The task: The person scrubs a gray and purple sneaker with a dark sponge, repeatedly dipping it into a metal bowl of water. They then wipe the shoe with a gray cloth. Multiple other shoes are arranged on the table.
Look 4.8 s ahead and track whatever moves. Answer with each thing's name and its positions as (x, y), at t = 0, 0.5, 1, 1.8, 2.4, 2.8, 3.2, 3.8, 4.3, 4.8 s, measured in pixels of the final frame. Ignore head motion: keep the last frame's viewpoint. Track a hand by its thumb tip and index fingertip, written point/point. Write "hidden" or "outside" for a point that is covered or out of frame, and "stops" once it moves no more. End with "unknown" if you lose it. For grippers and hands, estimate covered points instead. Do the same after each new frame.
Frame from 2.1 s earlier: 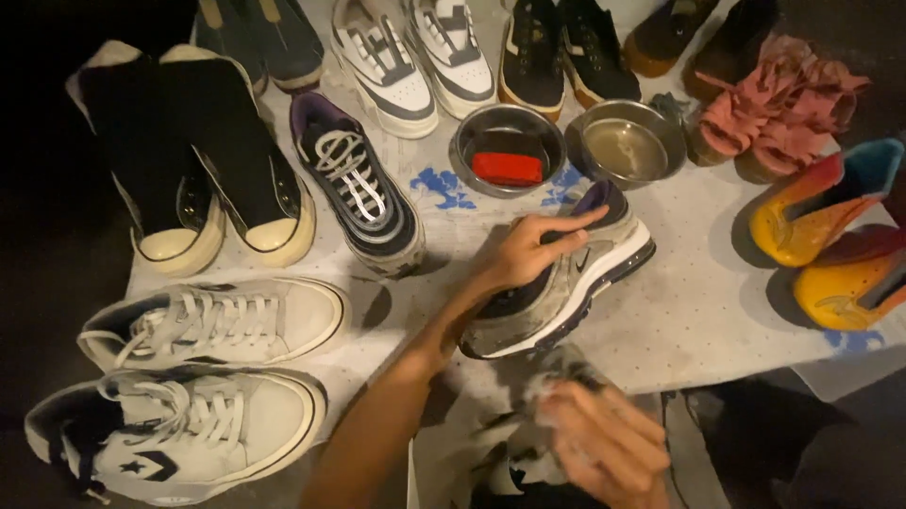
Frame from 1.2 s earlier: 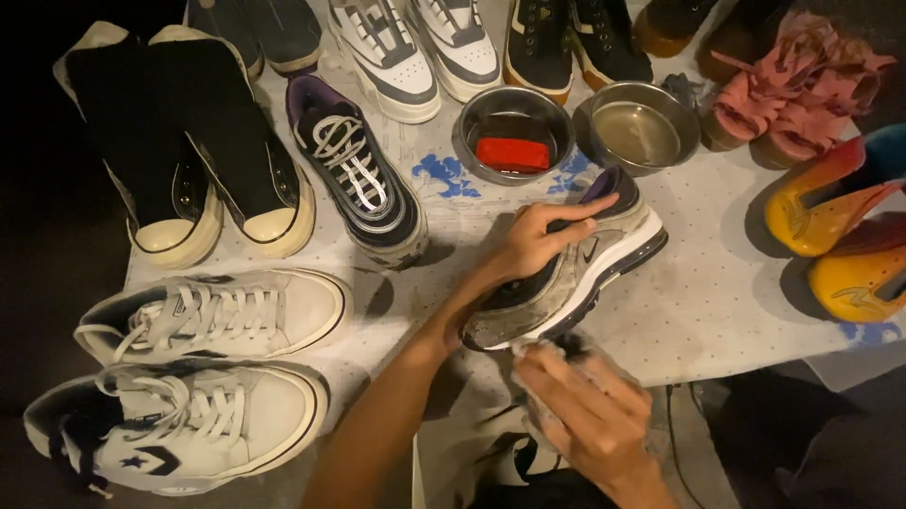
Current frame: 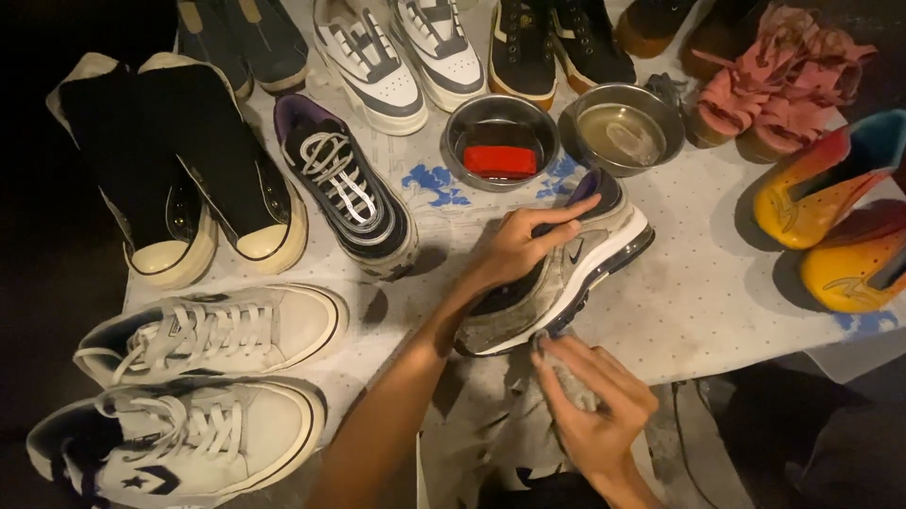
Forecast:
gray cloth: (538, 403) (543, 407) (546, 417) (548, 406) (534, 393) (529, 410) (513, 397) (502, 406) (521, 395) (548, 391)
right hand: (537, 357)/(544, 343) (553, 369)/(559, 351) (568, 373)/(566, 358) (540, 378)/(531, 353) (503, 388)/(494, 369) (538, 390)/(535, 374) (489, 414)/(470, 420) (492, 390)/(493, 375) (471, 435)/(433, 421) (549, 387)/(526, 374)

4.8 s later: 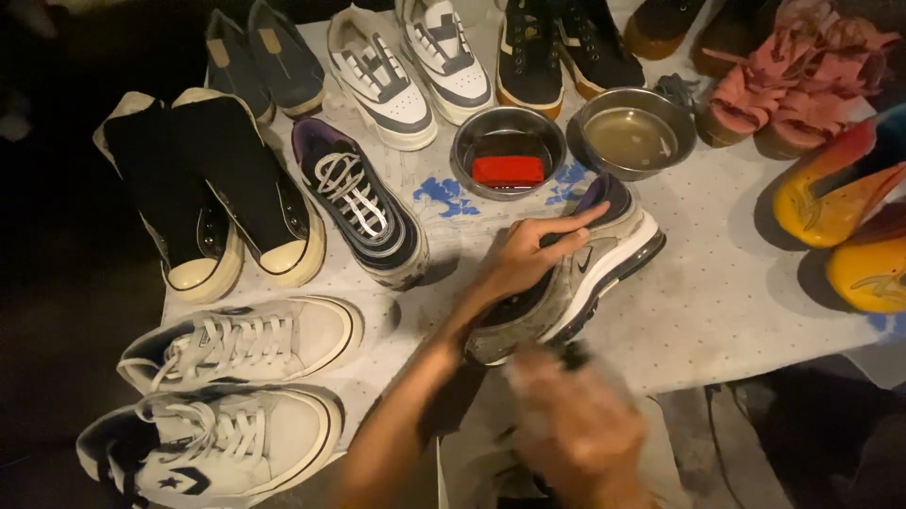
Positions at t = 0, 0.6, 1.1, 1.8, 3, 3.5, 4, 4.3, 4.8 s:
gray cloth: (552, 396) (568, 393) (582, 388) (625, 354) (662, 330) (661, 323) (642, 328) (640, 337) (653, 320)
left hand: (584, 235)/(607, 209) (585, 235)/(609, 209) (581, 232)/(603, 208) (593, 232)/(605, 207) (602, 242)/(613, 219) (603, 247)/(615, 220) (590, 234)/(606, 207) (592, 237)/(607, 208) (604, 244)/(617, 215)
right hand: (552, 392)/(530, 379) (577, 337)/(571, 316) (487, 389)/(484, 381) (615, 298)/(593, 288) (650, 261)/(641, 243) (661, 238)/(655, 226) (636, 276)/(632, 274) (633, 287)/(624, 272) (664, 251)/(660, 240)

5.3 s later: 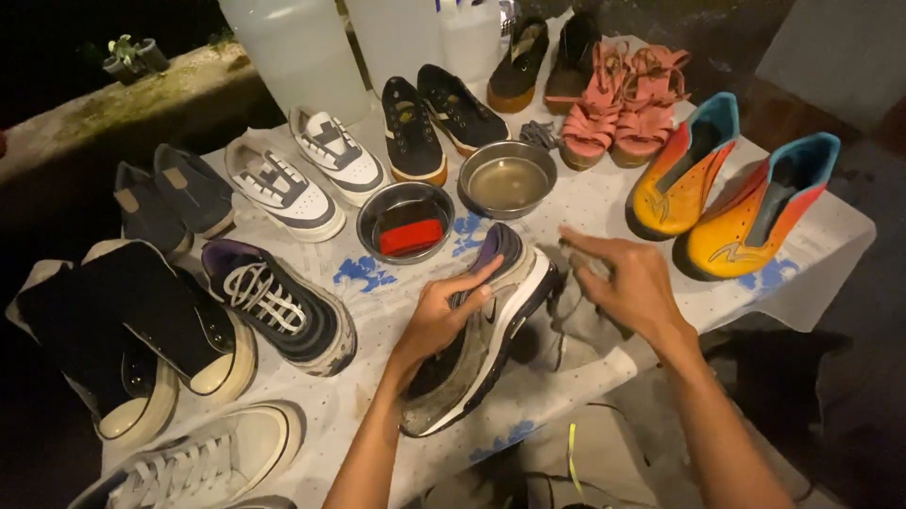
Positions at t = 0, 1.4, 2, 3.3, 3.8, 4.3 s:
gray and purple sneaker: (477, 332) (476, 331) (474, 326) (457, 329) (420, 382) (416, 405)
gray cloth: (586, 314) (601, 304) (604, 299) (605, 274) stops
left hand: (496, 288)/(501, 263) (493, 286)/(501, 258) (480, 288)/(485, 258) (444, 356)/(420, 266) (431, 400)/(408, 348) (427, 419)/(402, 363)
right hand: (581, 269)/(567, 239) (541, 252)/(540, 250) (567, 216)/(575, 225) (488, 351)/(510, 255) (470, 471)/(462, 327) (410, 218)/(397, 207)

